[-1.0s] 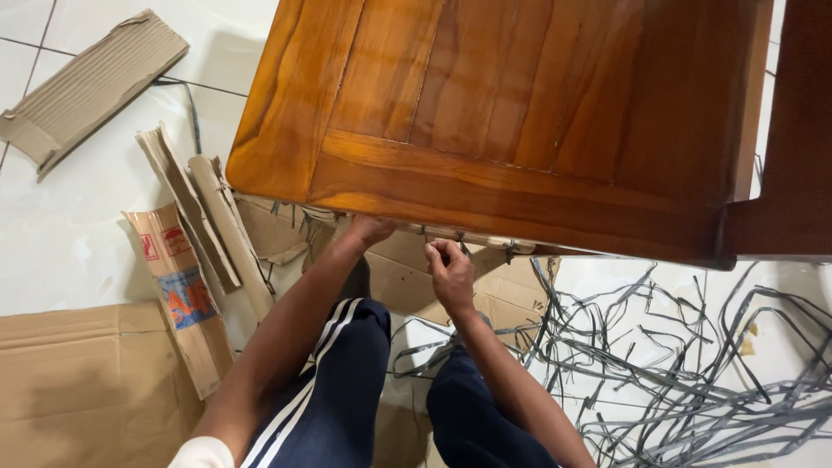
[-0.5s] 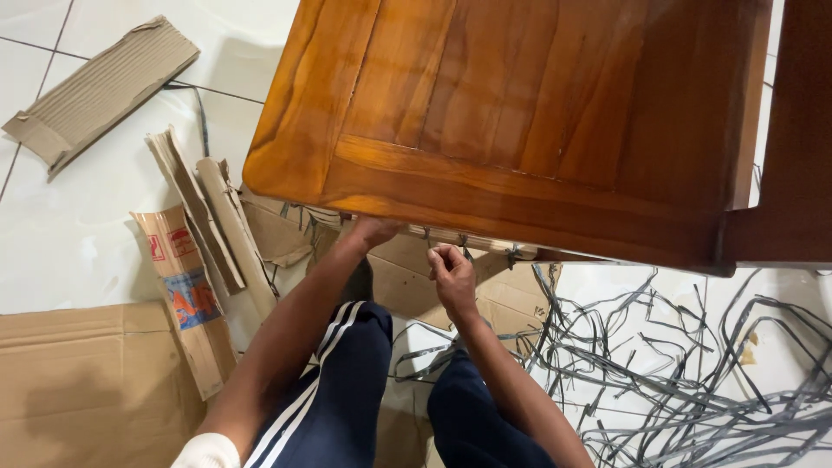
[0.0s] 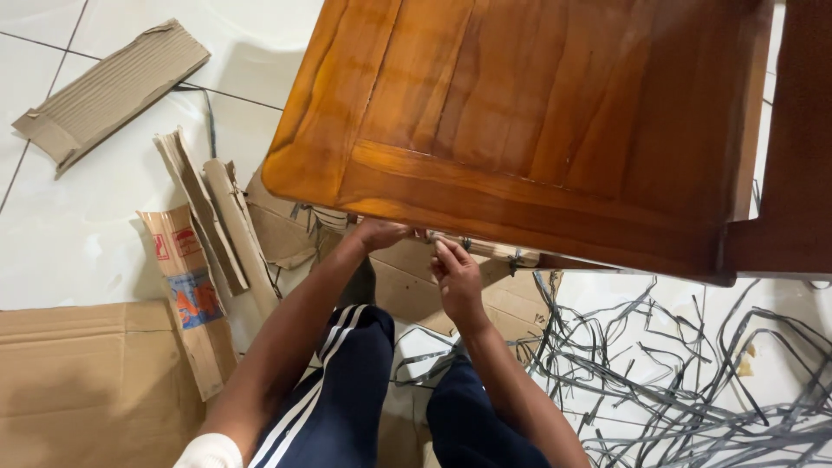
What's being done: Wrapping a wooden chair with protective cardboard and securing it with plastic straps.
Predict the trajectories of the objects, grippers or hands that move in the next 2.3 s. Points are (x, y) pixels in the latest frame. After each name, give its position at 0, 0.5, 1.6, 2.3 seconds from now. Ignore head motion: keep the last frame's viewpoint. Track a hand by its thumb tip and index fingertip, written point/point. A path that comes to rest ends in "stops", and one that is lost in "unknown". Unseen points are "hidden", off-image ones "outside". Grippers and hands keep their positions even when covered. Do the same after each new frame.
left hand: (421, 222)/(424, 229) (430, 227)/(430, 225) (428, 237)/(418, 211) (431, 234)/(420, 217)

